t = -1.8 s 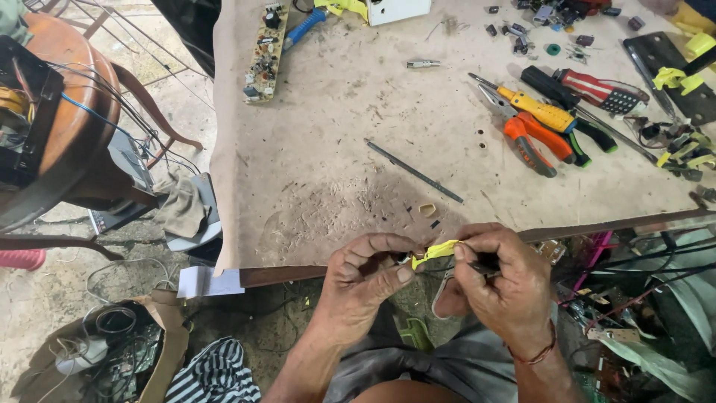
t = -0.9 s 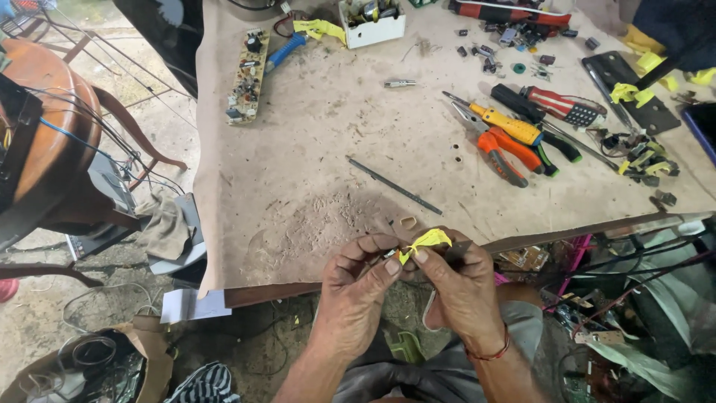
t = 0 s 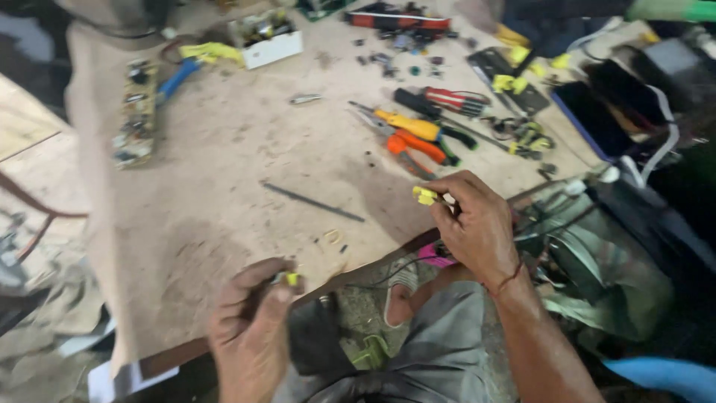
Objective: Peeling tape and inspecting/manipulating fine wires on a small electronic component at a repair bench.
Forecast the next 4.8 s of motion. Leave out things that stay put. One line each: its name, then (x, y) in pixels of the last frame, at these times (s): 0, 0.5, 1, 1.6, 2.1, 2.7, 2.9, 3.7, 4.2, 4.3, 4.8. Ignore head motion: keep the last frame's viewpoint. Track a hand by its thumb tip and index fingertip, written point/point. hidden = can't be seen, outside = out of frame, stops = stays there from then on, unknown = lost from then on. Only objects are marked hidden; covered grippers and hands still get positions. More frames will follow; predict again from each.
small transformer bobbin: (285, 279) (266, 252) (265, 254) (281, 257) (275, 260) (270, 257) (269, 262) (264, 272) (253, 273) (260, 273) (260, 266)
yellow tape strip: (424, 195) (478, 129) stops
left hand: (287, 288)/(279, 267) (270, 256)/(266, 244) (265, 264)/(266, 241) (278, 266)/(277, 249) (264, 265)/(271, 254) (275, 267)/(266, 246) (270, 272)/(267, 254) (265, 274)/(274, 262) (267, 290)/(263, 263) (284, 281)/(264, 266) (273, 271)/(273, 254)
right hand: (432, 202)/(427, 183) (538, 121)/(523, 99) (334, 252)/(327, 249) (299, 251)/(297, 253) (293, 248)/(297, 252) (297, 268)/(291, 263) (299, 265)/(293, 260) (315, 246)/(317, 243) (312, 256)/(313, 253) (310, 260)/(312, 254) (318, 263)/(320, 254)

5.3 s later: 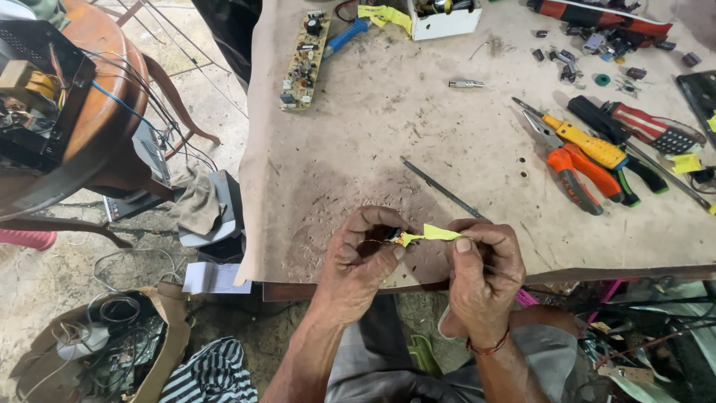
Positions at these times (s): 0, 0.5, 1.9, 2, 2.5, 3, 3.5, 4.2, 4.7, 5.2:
small transformer bobbin: (399, 237) (405, 239) (417, 228) (413, 232) (411, 233) (411, 239) (401, 233) (388, 218) (386, 222) (397, 209)
yellow tape strip: (437, 233) (434, 233) (456, 237) (451, 238) (459, 236) (466, 227) (465, 233) (463, 252) outside hidden
flat grey utility blade: hidden hidden hidden hidden hidden (496, 254) (496, 263) (715, 213) outside hidden
left hand: (404, 246)/(402, 225) (405, 248)/(404, 231) (420, 248)/(414, 215) (421, 250)/(414, 220) (415, 245)/(411, 223) (404, 239)/(415, 235) (407, 238)/(409, 229) (394, 225)/(386, 212) (387, 221)/(374, 206) (405, 215)/(394, 190)
right hand: (464, 244)/(464, 239) (418, 248)/(436, 211) (433, 243)/(448, 224) (432, 247)/(447, 226) (435, 247)/(454, 234) (458, 234)/(480, 225) (454, 240)/(477, 230) (457, 249)/(453, 242) outside (664, 142)/(683, 121)

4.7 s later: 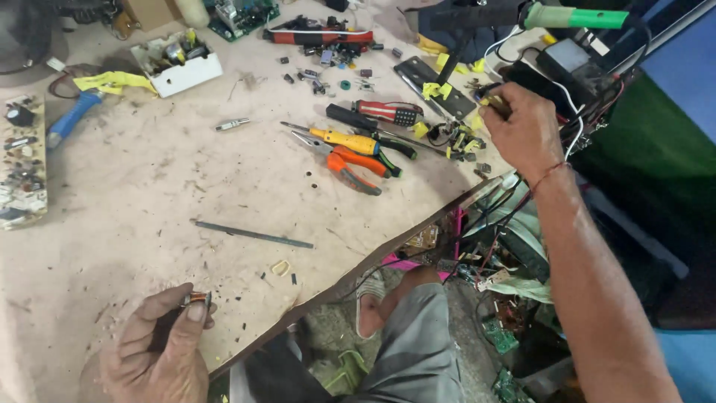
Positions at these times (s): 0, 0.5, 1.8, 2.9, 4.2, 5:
small transformer bobbin: (198, 299) (189, 287) (250, 321) (259, 355) (263, 323) (276, 350)
yellow tape strip: (486, 102) hidden (445, 173) stops
flat grey utility blade: (499, 109) hidden (250, 258) stops
fine copper wire: hidden hidden (271, 293) hidden (307, 300) (292, 279)
left hand: (195, 299)/(179, 288) (199, 288)/(178, 268) (254, 328)/(246, 313) (255, 368)/(255, 342) (261, 332)/(244, 320) (261, 368)/(263, 340)
right hand: (483, 109)/(486, 98) (398, 124)/(399, 105) (288, 285)/(270, 274) (304, 290)/(288, 280) (326, 316)/(310, 289) (321, 317)/(311, 292)

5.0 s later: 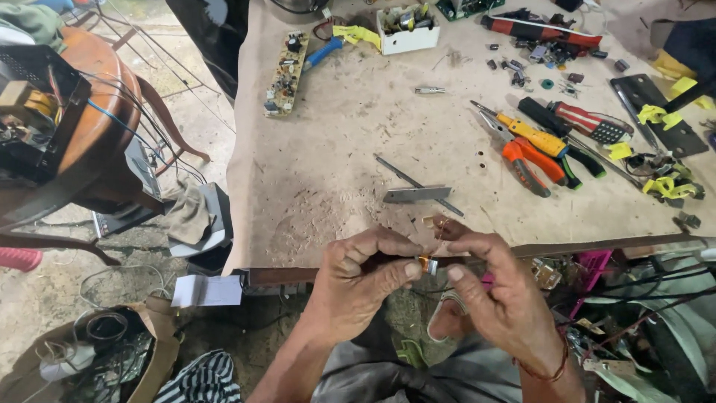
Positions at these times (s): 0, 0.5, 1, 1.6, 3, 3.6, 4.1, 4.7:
small transformer bobbin: (427, 265) (432, 254) (422, 255) (430, 266) (424, 260) (448, 289) (439, 277) (448, 286)
fine copper wire: (441, 228) (440, 289) (428, 304) (438, 309) (432, 296) (454, 266) (450, 274) (462, 280)
left hand: (413, 271)/(419, 254) (420, 257)/(424, 246) (413, 257)/(412, 253) (423, 265)/(418, 264) (416, 260)/(415, 256) (436, 287)/(439, 283) (429, 273)/(433, 268) (438, 282)/(438, 277)
right hand: (455, 271)/(451, 247) (449, 318)/(439, 300) (453, 338)/(437, 310) (466, 347)/(454, 322) (451, 330)/(449, 306) (479, 302)/(473, 280) (458, 316)/(449, 295) (483, 309)/(483, 297)

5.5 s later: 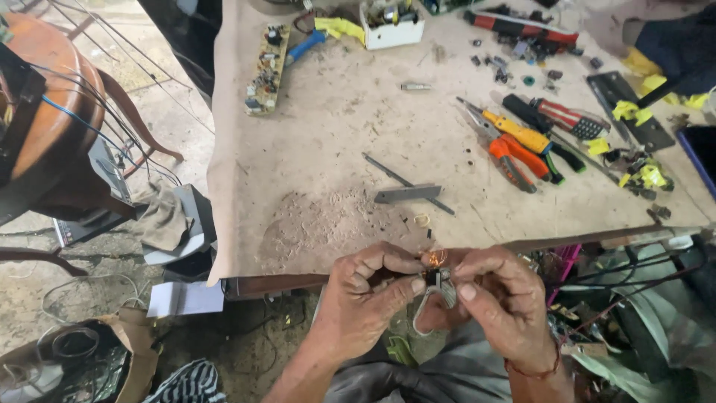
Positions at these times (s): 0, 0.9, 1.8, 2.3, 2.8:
small transformer bobbin: (431, 278) (444, 289) (450, 299) (439, 280) (451, 286)
fine copper wire: (435, 259) (442, 260) (448, 260) (467, 324) (478, 229)
left hand: (418, 282)/(421, 271) (435, 290)/(438, 278) (438, 300)/(440, 288) (440, 284)/(438, 271) (439, 291)/(440, 279)
right hand: (466, 283)/(459, 274) (462, 279)/(461, 269) (463, 275)/(475, 259) (505, 343)/(498, 324) (500, 291)/(497, 282)

